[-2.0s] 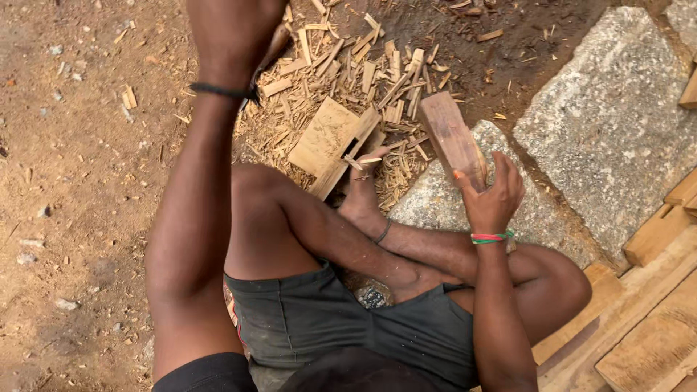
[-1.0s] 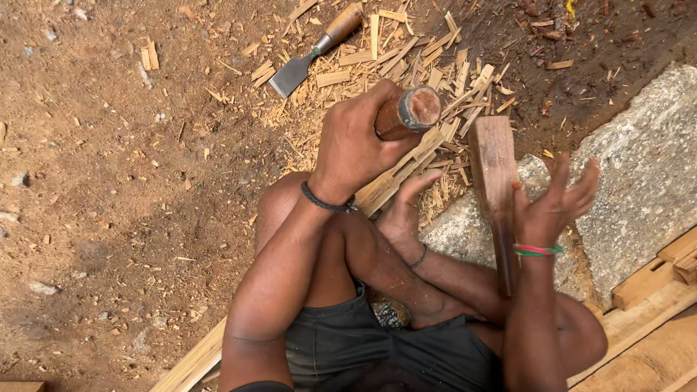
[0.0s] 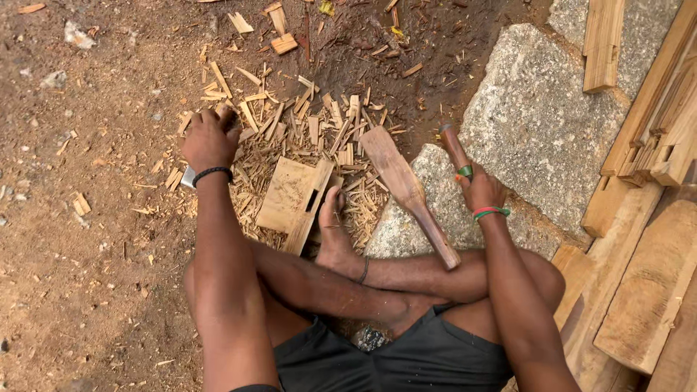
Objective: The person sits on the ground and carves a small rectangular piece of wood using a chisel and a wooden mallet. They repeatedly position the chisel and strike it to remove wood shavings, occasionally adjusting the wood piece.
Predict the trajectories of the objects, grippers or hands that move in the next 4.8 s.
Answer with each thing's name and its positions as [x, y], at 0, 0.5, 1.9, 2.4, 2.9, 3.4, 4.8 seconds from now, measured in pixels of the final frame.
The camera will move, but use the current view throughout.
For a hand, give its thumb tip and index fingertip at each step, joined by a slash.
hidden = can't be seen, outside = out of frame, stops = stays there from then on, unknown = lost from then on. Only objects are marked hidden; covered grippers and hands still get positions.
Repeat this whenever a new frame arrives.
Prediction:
narrow chisel with reddish handle and green band: [462, 163] [453, 146] [424, 157] stops
wide flat chisel with brown handle: [207, 147] [217, 150] [401, 209] [352, 205] [355, 201] hidden [346, 201]
left hand: [241, 134]/[213, 121] [242, 146]/[213, 129] [421, 221]/[407, 194] [386, 197]/[377, 199] [372, 191]/[358, 187] [367, 184]/[353, 173] [367, 193]/[355, 192]
right hand: [458, 176]/[471, 161] [467, 170]/[478, 166] [339, 208]/[354, 180] [334, 224]/[338, 189] [353, 213]/[346, 190] [274, 186]/[295, 175] [310, 158]/[311, 169]

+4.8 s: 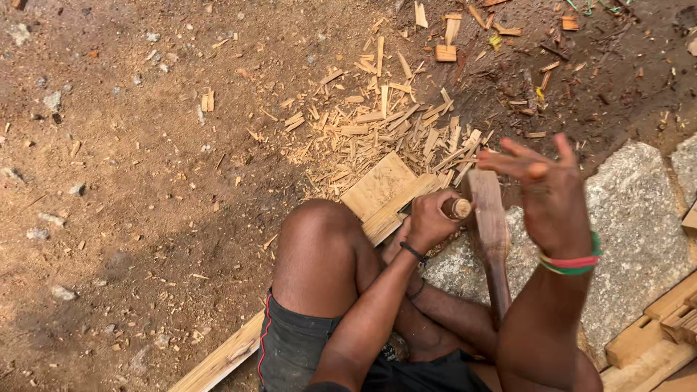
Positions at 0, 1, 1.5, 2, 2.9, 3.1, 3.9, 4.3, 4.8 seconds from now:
wide flat chisel with brown handle: [451, 208] [431, 217] [422, 210] [417, 213] [413, 204] [423, 223] [464, 304] [493, 308] [513, 334]
long wooden beam with a mortise slot: [383, 221] [383, 221] [383, 221] [383, 221] [383, 221] [383, 221] [383, 221] [376, 164] [370, 139]
left hand: [470, 210]/[457, 203] [478, 232]/[468, 235] [473, 214]/[462, 210] [475, 218]/[466, 209] [461, 211]/[450, 212] [453, 207]/[447, 202] [485, 370]/[486, 324] [253, 297]/[226, 269] [244, 280]/[236, 260]
right hand: [514, 172]/[476, 174] [453, 225]/[453, 222] [446, 178]/[445, 173] [450, 203]/[447, 193] [438, 210]/[432, 197] [420, 195]/[426, 190] [460, 333]/[446, 307] [466, 326]/[452, 312] [487, 340]/[479, 328]

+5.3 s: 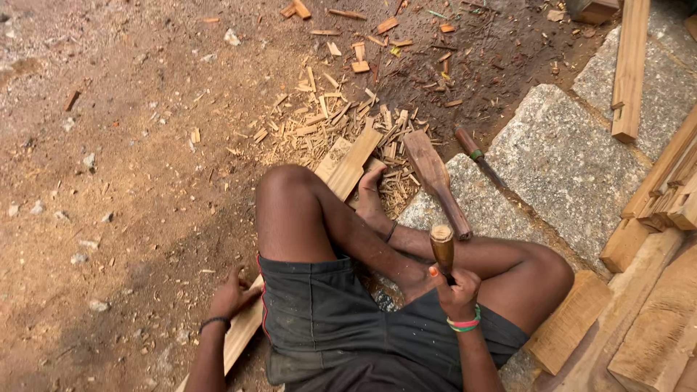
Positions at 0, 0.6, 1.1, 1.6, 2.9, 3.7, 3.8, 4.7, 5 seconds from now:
wooden mallet: [433, 177] [433, 177] [433, 177] [433, 177] [433, 177] [428, 188] [425, 188] [427, 197] [427, 198]
narrow chisel with reddish handle and green band: [477, 156] [477, 156] [477, 156] [477, 156] [408, 147] [365, 145] [371, 157] [363, 149] [374, 155]
wide flat chisel with brown handle: [444, 259] [472, 262] [505, 177] [456, 190] [440, 182] stops
long wooden beam with a mortise slot: [344, 180] [342, 186] [337, 194] [348, 199] [232, 290] stops
left hand: [262, 286]/[245, 266] [251, 317]/[248, 311] [257, 343]/[239, 329] [261, 334]/[243, 314] [350, 147]/[339, 124] [381, 156]/[371, 148] [382, 167]/[376, 154] [383, 164]/[369, 151] [393, 170]/[378, 156]
right hand: [432, 268]/[439, 272] [453, 267]/[457, 272] [494, 193]/[499, 206] [454, 203]/[464, 204] [411, 175]/[414, 184] [426, 213]/[448, 195] [424, 213]/[445, 196] [427, 225]/[436, 206] [424, 226]/[436, 207]

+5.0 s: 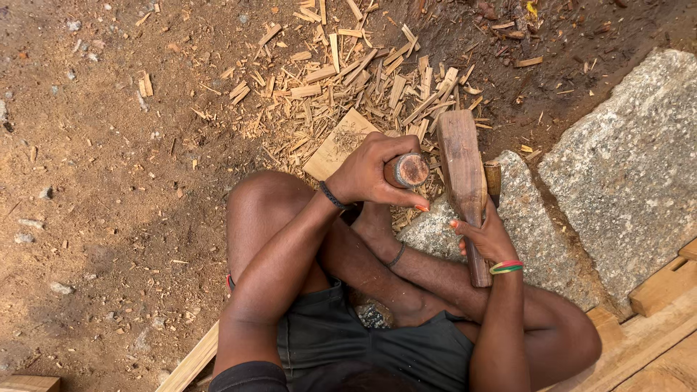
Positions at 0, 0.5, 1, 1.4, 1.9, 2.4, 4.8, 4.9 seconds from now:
wooden mallet: [466, 187] [467, 184] [464, 184] [462, 184] [463, 184] [463, 185] hidden [683, 276]
narrow chisel with reddish handle and green band: [403, 171] [427, 198] [415, 184] [373, 153] [393, 168] [405, 179] [427, 161] [429, 164]
left hand: [426, 209]/[408, 171] [437, 228]/[422, 190] [425, 211]/[421, 186] [401, 176]/[385, 164] [418, 189]/[397, 175] [424, 202]/[420, 176] [439, 198]/[433, 169] [436, 197]/[430, 167]

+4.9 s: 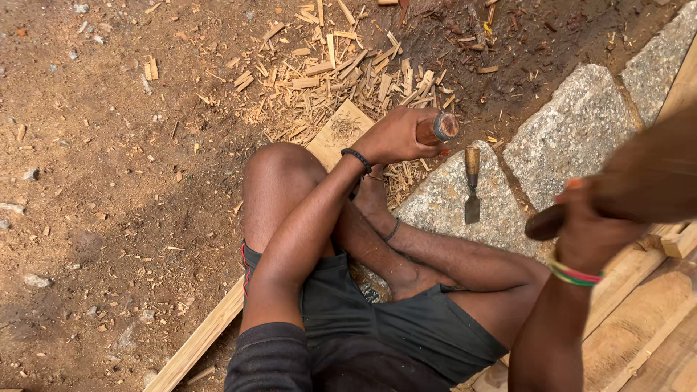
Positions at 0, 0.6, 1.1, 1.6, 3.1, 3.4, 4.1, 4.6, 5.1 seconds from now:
wooden mallet: [643, 180] [691, 196] [540, 133] [633, 112] [618, 102] [463, 144] [477, 161] [472, 160] [491, 160]
narrow chisel with reddish handle and green band: [435, 130] [429, 130] [423, 130] [419, 127] [398, 135] [399, 132] [404, 125] [342, 90] [351, 101]
left hand: [444, 153]/[436, 132] [436, 153]/[434, 135] [431, 154]/[425, 140] [428, 150]/[423, 135] [407, 153]/[404, 142] [402, 154]/[401, 130] [419, 139]/[410, 115] [358, 99]/[346, 91] [384, 114]/[368, 110]
right hand: [564, 194]/[626, 181] outside [513, 194]/[570, 165] [554, 179]/[601, 160] [521, 170]/[604, 145] [494, 186]/[533, 135] [454, 201]/[491, 176] [447, 207]/[450, 208] [460, 199]/[465, 192]

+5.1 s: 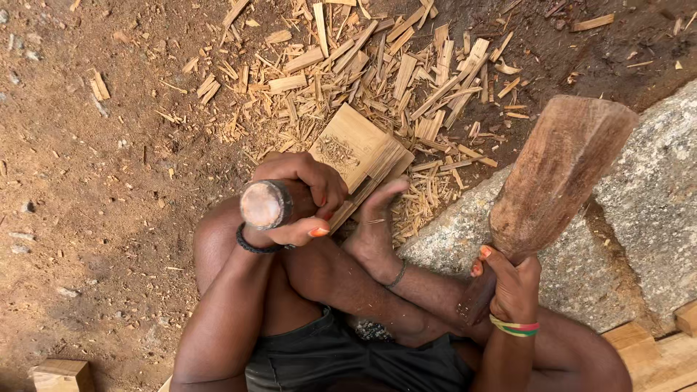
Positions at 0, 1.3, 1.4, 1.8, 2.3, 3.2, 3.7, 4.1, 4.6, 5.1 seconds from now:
wooden mallet: [544, 196] outside outside [690, 335] [616, 291] [521, 220] [552, 232] outside [456, 271] [450, 280]
narrow chisel with reddish handle and green band: [281, 203] [388, 244] [387, 236] [388, 232] [385, 235] [268, 261] [349, 247] [389, 244] [378, 244] hidden
left hand: [330, 229]/[317, 201] [401, 271]/[402, 245] [397, 268]/[401, 239] [398, 261]/[396, 233] [401, 261]/[399, 234] [311, 284]/[300, 261] [376, 262]/[361, 246] [402, 272]/[405, 249] [398, 268]/[404, 232] [388, 230]/[390, 209]
right hand: [485, 247]/[496, 234] [573, 363]/[694, 381] [544, 330]/[631, 333] [543, 373]/outside [535, 352]/[665, 387] [467, 274]/[486, 262] [478, 285]/[502, 276] [602, 346]/outside [504, 334]/[581, 317] [504, 336]/[570, 325]

